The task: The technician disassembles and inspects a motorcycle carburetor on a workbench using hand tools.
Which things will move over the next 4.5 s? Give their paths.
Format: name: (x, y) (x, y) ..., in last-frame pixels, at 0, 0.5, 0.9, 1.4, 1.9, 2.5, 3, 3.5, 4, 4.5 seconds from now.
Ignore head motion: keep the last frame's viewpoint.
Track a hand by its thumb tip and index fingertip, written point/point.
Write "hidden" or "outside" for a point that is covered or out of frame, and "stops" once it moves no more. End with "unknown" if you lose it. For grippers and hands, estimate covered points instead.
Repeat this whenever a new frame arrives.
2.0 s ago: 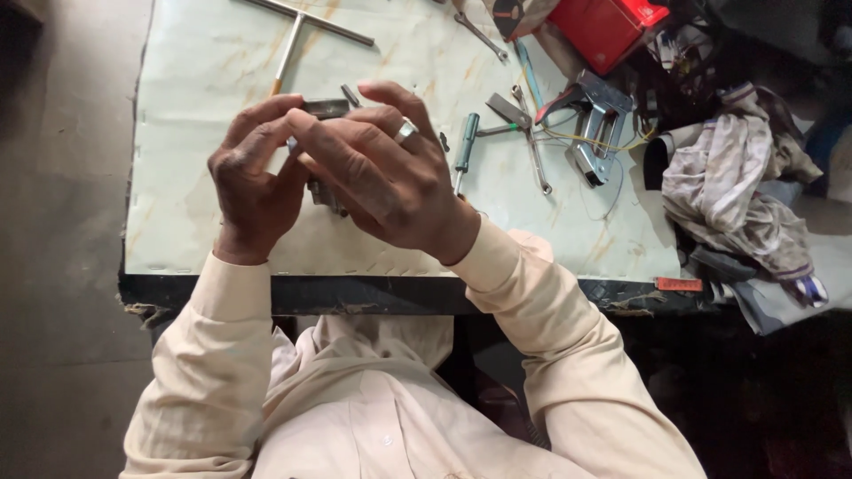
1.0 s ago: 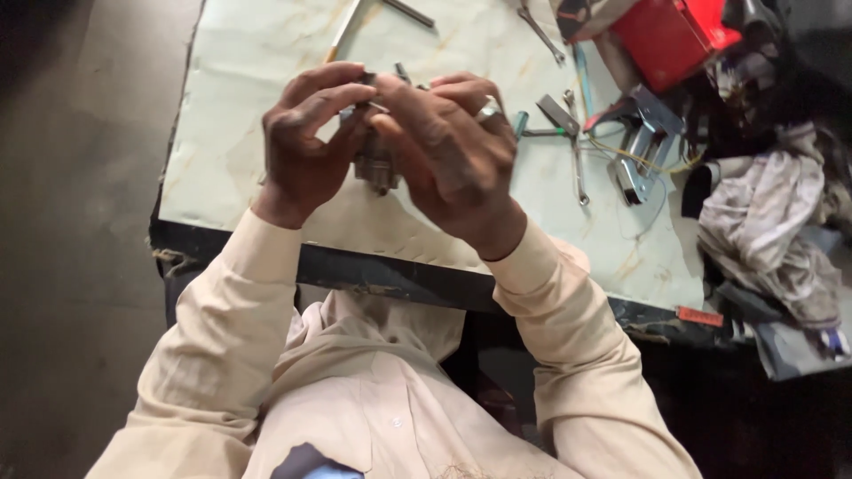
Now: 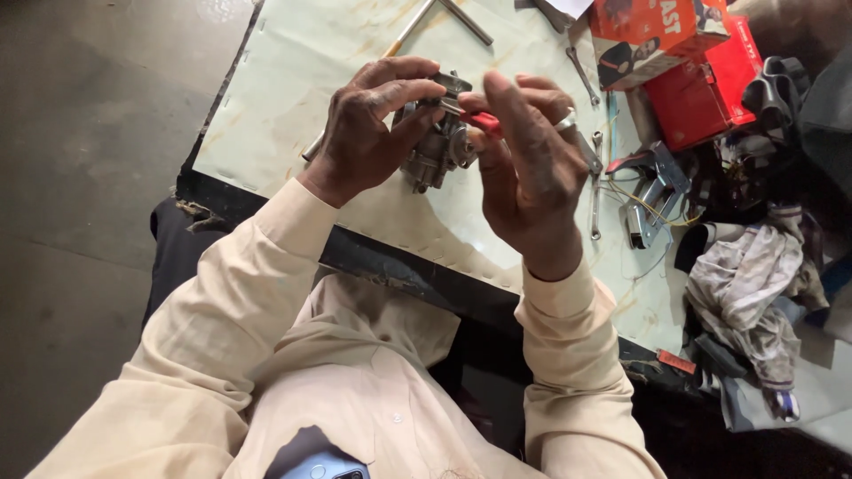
grey metal carburetor: (437, 136) (436, 134) (438, 134) (441, 136) (438, 136) (438, 136) (438, 133) (441, 129) (448, 115) (448, 107)
small red-handled screwdriver: (474, 118) (469, 121) (470, 120) (527, 101) (512, 118) (514, 115) (515, 114) (518, 106) (570, 90) (586, 115)
left hand: (434, 110)/(437, 90) (434, 112)/(436, 91) (434, 114)/(436, 92) (436, 115)/(438, 95) (436, 116)/(435, 97) (437, 116)/(436, 97) (436, 113)/(435, 93) (435, 111)/(438, 87) (453, 190)/(448, 54) (457, 166)/(428, 41)
right hand: (471, 127)/(497, 80) (467, 129)/(476, 107) (466, 125)/(484, 112) (568, 99)/(576, 76) (535, 107)/(543, 94) (534, 110)/(541, 87) (521, 112)/(536, 88) (520, 103)/(534, 84) (591, 85)/(615, 61) (601, 68)/(624, 45)

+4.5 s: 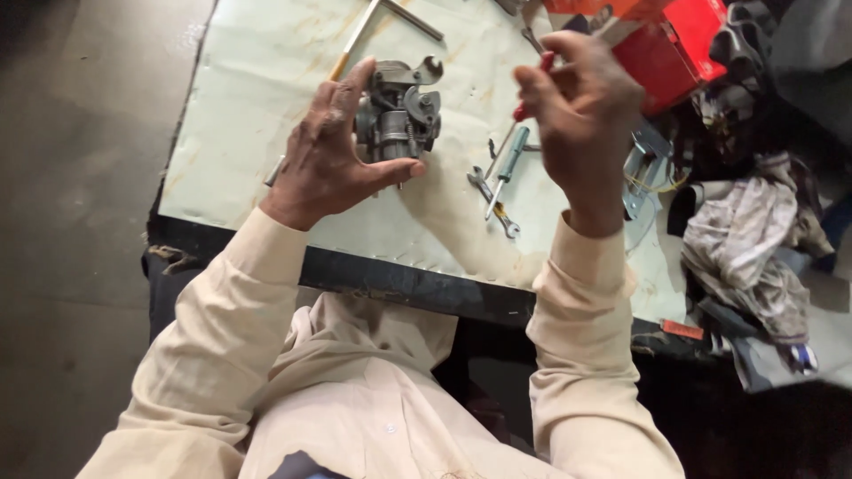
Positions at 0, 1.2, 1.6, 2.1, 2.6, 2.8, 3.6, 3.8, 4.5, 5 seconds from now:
grey metal carburetor: (398, 117) (388, 99) (403, 113) (407, 113) (414, 113) (412, 111) (408, 113) (405, 111) stops
small red-handled screwdriver: (524, 104) (452, 131) stops
open-ended spanner with yellow band: (494, 202) hidden (502, 111) (486, 130) (483, 127) (479, 131) (474, 129) (457, 148) (444, 143) (442, 143)
left hand: (419, 172)/(366, 57) (407, 162)/(340, 46) (407, 181)/(370, 55) (408, 180)/(376, 56) (405, 179)/(389, 58) (405, 177)/(385, 58) (405, 180)/(379, 56) (407, 175)/(377, 59) (413, 176)/(371, 55) (411, 172)/(370, 58)
right hand: (533, 55)/(551, 28) (467, 168)/(467, 155) (502, 75)/(502, 61) (489, 137)/(471, 123) (476, 127)/(474, 118) (476, 129)/(472, 121) (474, 134)/(475, 118) (451, 162)/(466, 162) (435, 155)/(446, 160) (438, 155)/(446, 156)

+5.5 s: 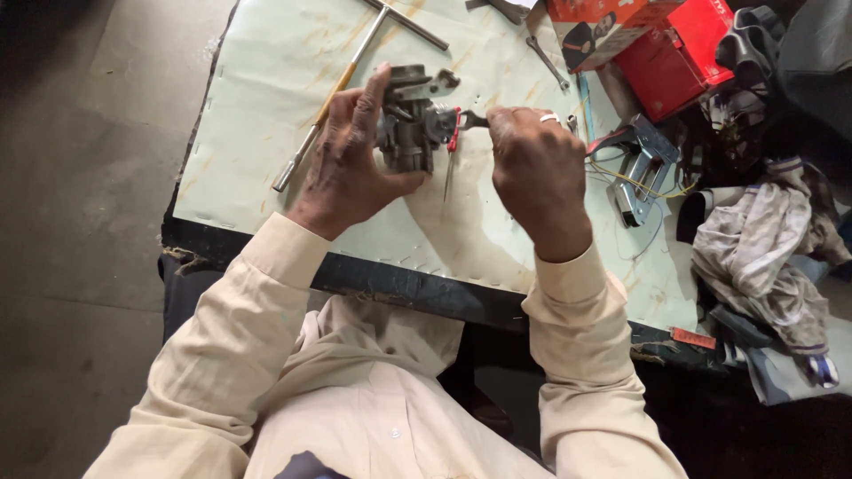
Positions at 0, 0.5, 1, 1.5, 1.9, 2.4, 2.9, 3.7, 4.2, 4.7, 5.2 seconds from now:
grey metal carburetor: (413, 120) (413, 121) (412, 120) (412, 119) (418, 121) (418, 119) (415, 103) (424, 102) (424, 80) (436, 67) (443, 62)
small red-handled screwdriver: (451, 148) (451, 148) (451, 148) (451, 148) (451, 148) (451, 148) (489, 129) (554, 60) (551, 111) (512, 91) (505, 15)
open-ended spanner with yellow band: (485, 121) (476, 123) (466, 132) (453, 151) (476, 125) (499, 115) stops
left hand: (419, 183)/(384, 68) (419, 181)/(383, 67) (422, 181)/(383, 68) (426, 179)/(379, 69) (424, 180)/(390, 70) (436, 179)/(384, 67) (416, 70)/(391, 34) (450, 147)/(413, 77) (457, 116)/(416, 60) (470, 87)/(423, 52) (471, 84)/(439, 49)
right hand: (502, 130)/(496, 123) (489, 130)/(475, 106) (472, 138)/(466, 129) (443, 163)/(454, 163) (484, 132)/(483, 123) (502, 122)/(499, 106) (469, 147)/(472, 109) (541, 117)/(543, 114) (529, 147)/(531, 137) (544, 124)/(539, 119) (560, 79)/(555, 82)

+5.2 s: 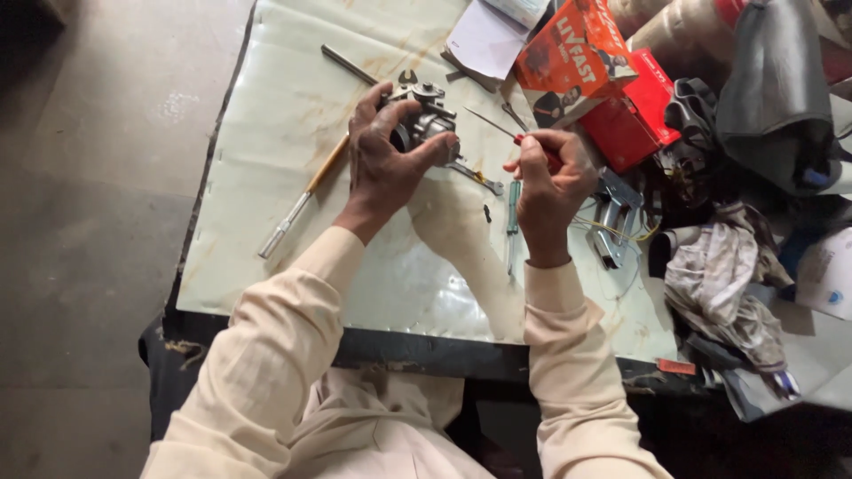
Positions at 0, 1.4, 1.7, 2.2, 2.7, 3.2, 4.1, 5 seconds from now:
right hand: (530, 137)/(526, 139) (518, 150)/(514, 156) (510, 150)/(512, 150) (509, 150)/(514, 149) (530, 144)/(521, 157) (520, 146)/(519, 154) (514, 149)/(519, 152) (507, 152)/(509, 148)

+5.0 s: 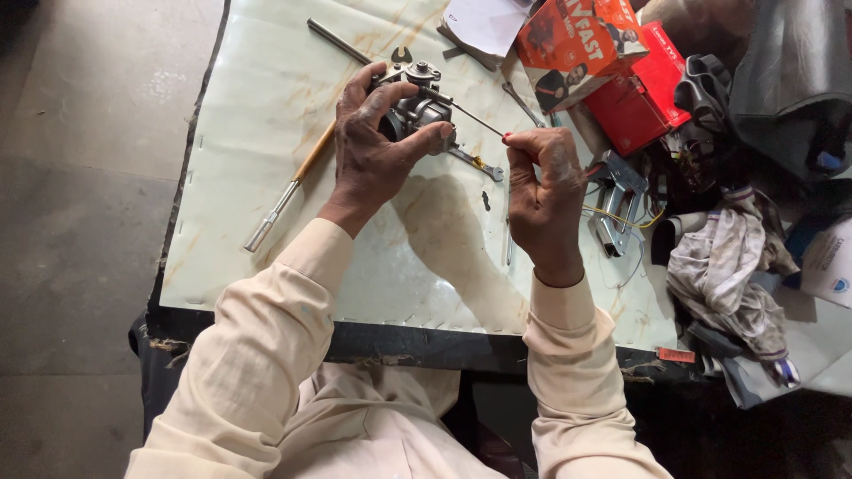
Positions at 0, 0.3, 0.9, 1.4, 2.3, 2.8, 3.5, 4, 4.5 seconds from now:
green-handled screwdriver: (507, 232) (507, 232) (507, 232) (507, 232) (507, 232) (507, 232) (507, 232) (545, 140) (492, 130)
left hand: (448, 134)/(416, 94) (448, 136)/(417, 93) (447, 136)/(416, 92) (448, 136)/(416, 94) (447, 140)/(418, 93) (444, 136)/(416, 90) (435, 145)/(401, 79) (434, 142)/(400, 83) (423, 134)/(408, 91)
right hand: (510, 144)/(513, 140) (514, 142)/(525, 136) (517, 142)/(521, 140) (514, 145)/(519, 142) (518, 142)/(511, 154) (509, 145)/(516, 151) (507, 174)/(527, 171) (571, 136)/(592, 113) (518, 152)/(537, 138)

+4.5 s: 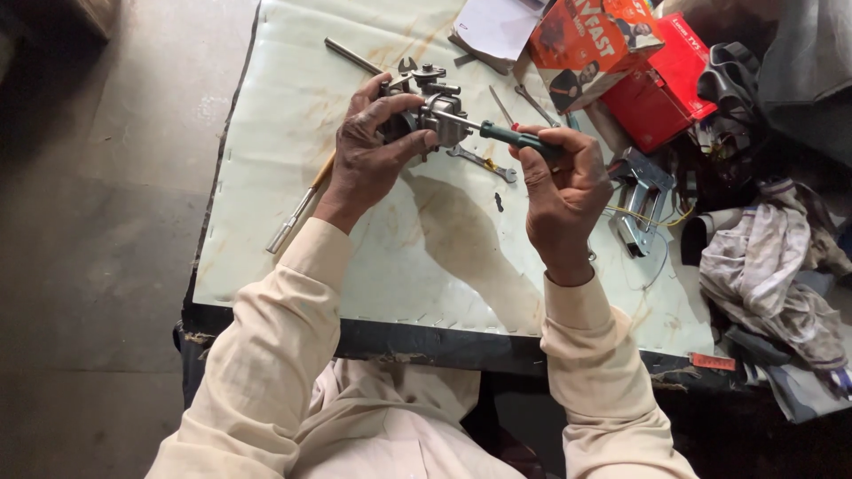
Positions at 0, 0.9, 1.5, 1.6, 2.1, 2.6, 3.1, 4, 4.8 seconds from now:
grey metal carburetor: (425, 110) (425, 110) (425, 111) (424, 110) (423, 111) (428, 108) (438, 96) (432, 100) (429, 114)
green-handled screwdriver: (498, 133) (496, 133) (492, 135) (491, 134) (493, 136) (512, 141) (523, 127) (516, 131) (496, 144)
left hand: (435, 142)/(419, 102) (435, 142)/(422, 103) (433, 143)/(422, 103) (434, 142)/(421, 103) (433, 143)/(422, 102) (428, 113)/(405, 78) (426, 102)/(402, 77) (437, 105)/(394, 75) (429, 122)/(402, 78)
right hand: (524, 152)/(543, 137) (523, 153)/(541, 138) (514, 156)/(530, 141) (516, 156)/(532, 137) (518, 151)/(530, 140) (541, 150)/(551, 135) (551, 140)/(559, 127) (548, 138)/(554, 128) (522, 156)/(532, 143)

